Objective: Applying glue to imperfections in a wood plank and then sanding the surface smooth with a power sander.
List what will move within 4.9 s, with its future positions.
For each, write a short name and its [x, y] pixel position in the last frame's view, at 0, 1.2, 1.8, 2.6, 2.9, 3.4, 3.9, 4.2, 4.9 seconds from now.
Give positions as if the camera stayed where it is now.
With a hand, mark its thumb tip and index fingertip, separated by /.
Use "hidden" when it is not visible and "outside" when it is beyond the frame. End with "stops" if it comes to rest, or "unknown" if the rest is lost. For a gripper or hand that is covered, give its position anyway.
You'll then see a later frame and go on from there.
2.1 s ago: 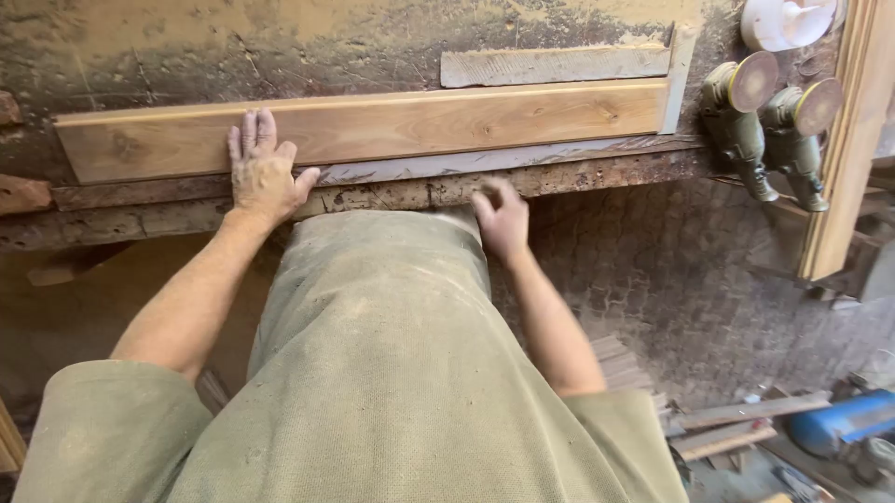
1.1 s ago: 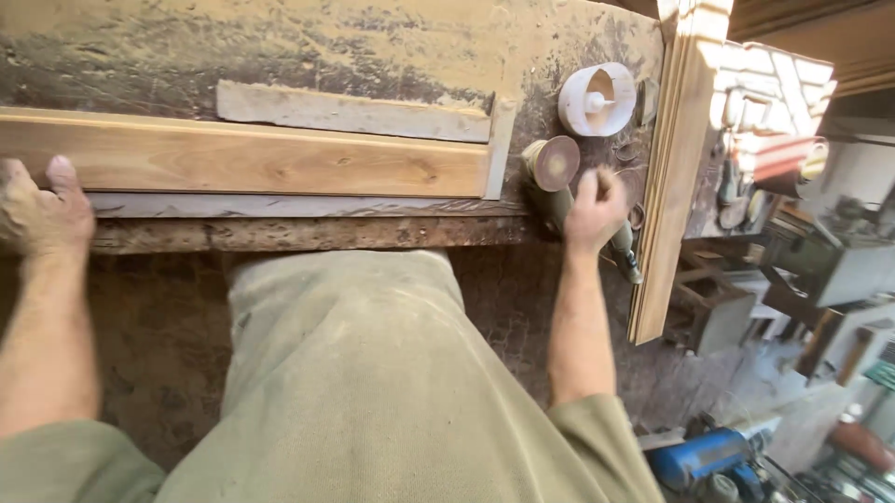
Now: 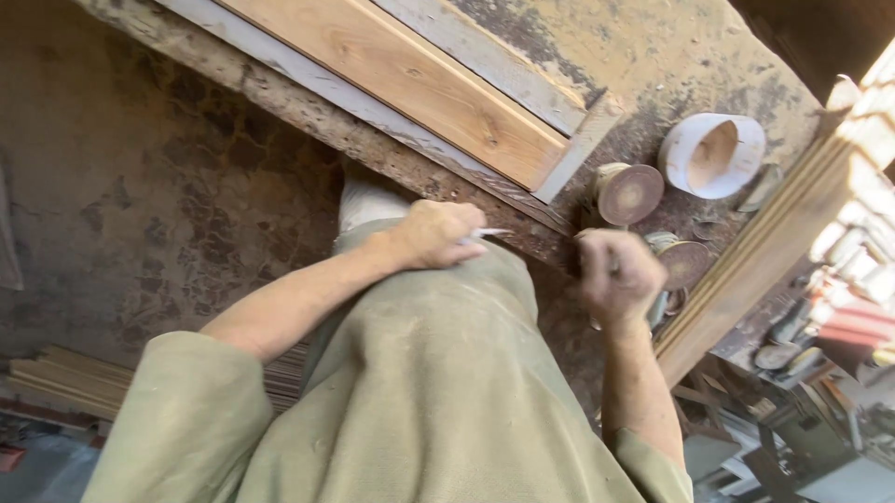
small white glue bottle with thin nozzle: [470, 236] [428, 178] [408, 177] [465, 161] [468, 162] [457, 155] [452, 142] [392, 104] [359, 95]
left hand: [482, 252]/[478, 227] [444, 182]/[438, 170] [438, 179]/[418, 160] [485, 161]/[468, 167] [489, 162]/[471, 166] [474, 156]/[459, 164] [474, 142]/[454, 150] [412, 98]/[399, 114] [365, 89]/[359, 104]
right hand: [584, 232]/[586, 242] [591, 156]/[585, 161] [422, 158]/[459, 97] [512, 204]/[563, 176] [514, 203]/[563, 176] [513, 203]/[561, 175] [511, 206]/[558, 171] [512, 202]/[558, 172] [515, 198]/[559, 167]

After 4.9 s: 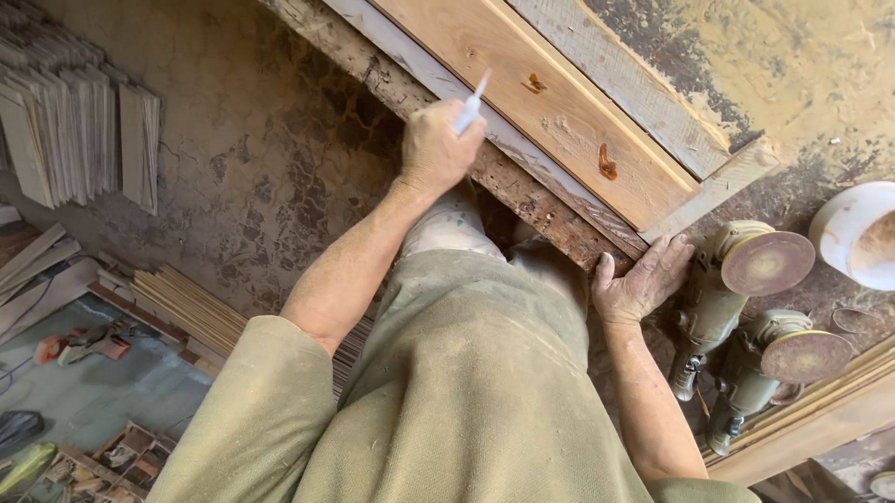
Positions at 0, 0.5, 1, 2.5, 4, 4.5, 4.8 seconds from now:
small white glue bottle with thin nozzle: [467, 115] [442, 102] [443, 111] [512, 148] [511, 195] [584, 227] [645, 262]
left hand: [476, 119]/[465, 131] [449, 104]/[438, 122] [447, 114]/[437, 135] [522, 154]/[504, 160] [519, 214]/[527, 185] [570, 245]/[603, 220] [640, 280]/[663, 247]
right hand: [602, 254]/[663, 236] [607, 250]/[667, 231] [609, 248]/[670, 230] [620, 255]/[684, 236] [677, 224]/[659, 240] [764, 434]/[779, 428] [793, 398]/[791, 380]

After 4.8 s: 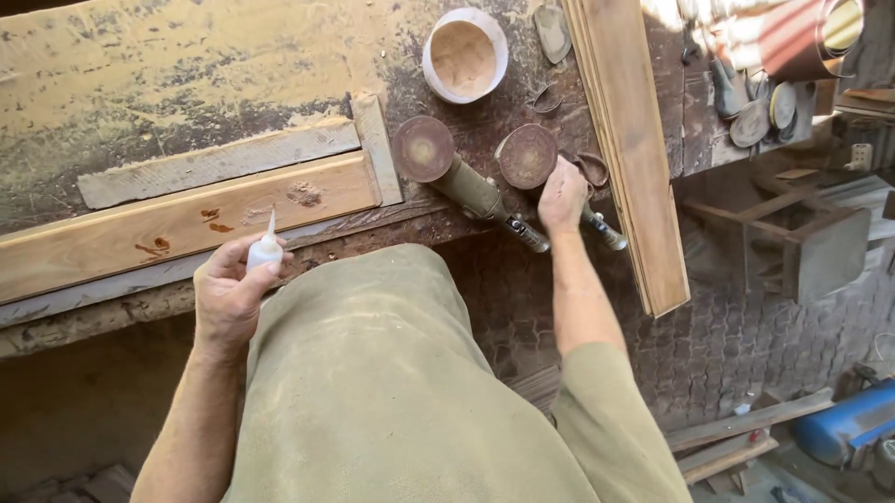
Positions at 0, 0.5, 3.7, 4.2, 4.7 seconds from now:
small white glue bottle with thin nozzle: [264, 254] [260, 239] [110, 284] [157, 266] [294, 212]
worn round sandpaper pad: [551, 34] [551, 34] [313, 167] [254, 217] [389, 136]
left hand: [278, 265]/[265, 236] [280, 247]/[261, 220] [117, 290]/[120, 267] [167, 271]/[166, 252] [296, 213]/[295, 211]
right hand: [554, 163]/[547, 154] [565, 83]/[578, 61] [315, 177]/[302, 173] [282, 221]/[252, 198] [397, 156]/[392, 130]

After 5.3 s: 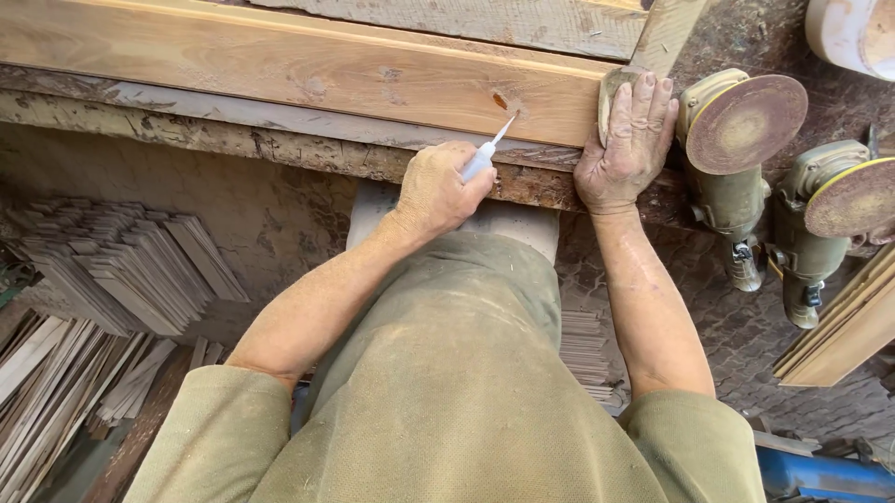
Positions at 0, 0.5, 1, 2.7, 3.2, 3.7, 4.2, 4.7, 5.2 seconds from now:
small white glue bottle with thin nozzle: [478, 162] [485, 164] [479, 168] [344, 138] [357, 151] [358, 156] [231, 164] [262, 152] [275, 149]
worn round sandpaper pad: [621, 101] [620, 100] [619, 95] [607, 104] [639, 76] [633, 69] [364, 95] [422, 136] [473, 124]
left hand: [485, 171]/[467, 178] [488, 170]/[479, 177] [481, 172]/[470, 187] [349, 141]/[352, 156] [362, 154]/[355, 172] [362, 161]/[359, 175] [246, 156]/[247, 157] [268, 146]/[270, 155] [283, 145]/[286, 168]
right hand: [596, 124]/[621, 83] [595, 124]/[621, 82] [595, 121]/[620, 78] [590, 120]/[567, 87] [623, 112]/[630, 63] [615, 111]/[620, 55] [391, 115]/[347, 85] [439, 146]/[415, 119] [472, 135]/[456, 105]

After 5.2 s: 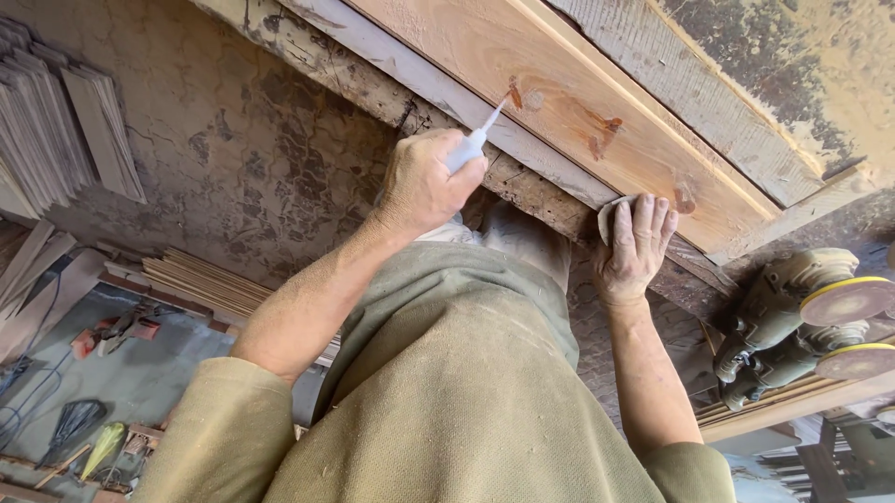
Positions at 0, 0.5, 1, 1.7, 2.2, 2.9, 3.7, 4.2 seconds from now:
small white glue bottle with thin nozzle: [466, 151] [466, 130] [477, 136] [488, 149] [481, 153] [254, 69] [334, 113] [189, 46]
worn round sandpaper pad: [621, 219] [627, 214] [628, 213] [630, 213] [653, 217] [361, 0] [508, 140] [419, 72]
left hand: [484, 158]/[459, 172] [485, 136]/[466, 151] [490, 135]/[477, 154] [505, 153]/[481, 165] [491, 156]/[475, 169] [274, 80]/[272, 49] [351, 121]/[340, 100] [207, 57]/[208, 48]
right hand: [609, 223]/[620, 198] [613, 218]/[623, 198] [616, 217]/[627, 198] [618, 216]/[630, 196] [639, 223]/[649, 198] [381, 49]/outside [481, 150]/[482, 112] [430, 89]/[420, 41]

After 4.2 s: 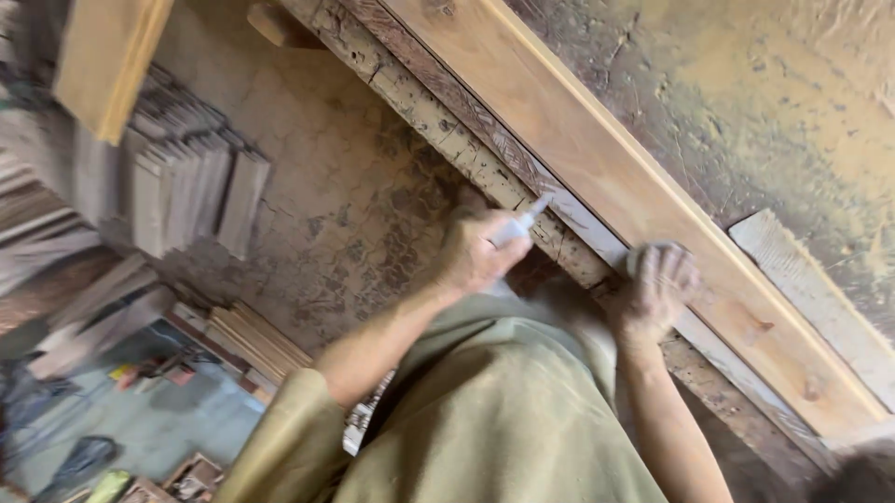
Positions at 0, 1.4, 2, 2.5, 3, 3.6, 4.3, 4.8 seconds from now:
small white glue bottle with thin nozzle: [512, 231] [394, 61] [381, 62] [390, 43] [420, 79] [610, 232] [587, 279] [464, 204]
worn round sandpaper pad: [649, 265] [538, 129] [541, 126] [540, 132] [579, 201] [694, 302] [694, 302] hidden
left hand: [530, 243]/[521, 232] [398, 63]/[397, 81] [387, 65]/[384, 81] [397, 46]/[392, 64] [436, 91]/[427, 89] [622, 240]/[605, 228] [605, 292]/[590, 273] [479, 209]/[475, 200]
right hand: [638, 271]/[648, 243] [541, 157]/[548, 110] [545, 161]/[550, 112] [541, 157]/[550, 114] [565, 215]/[584, 179] outside outside [674, 186]/[680, 190]

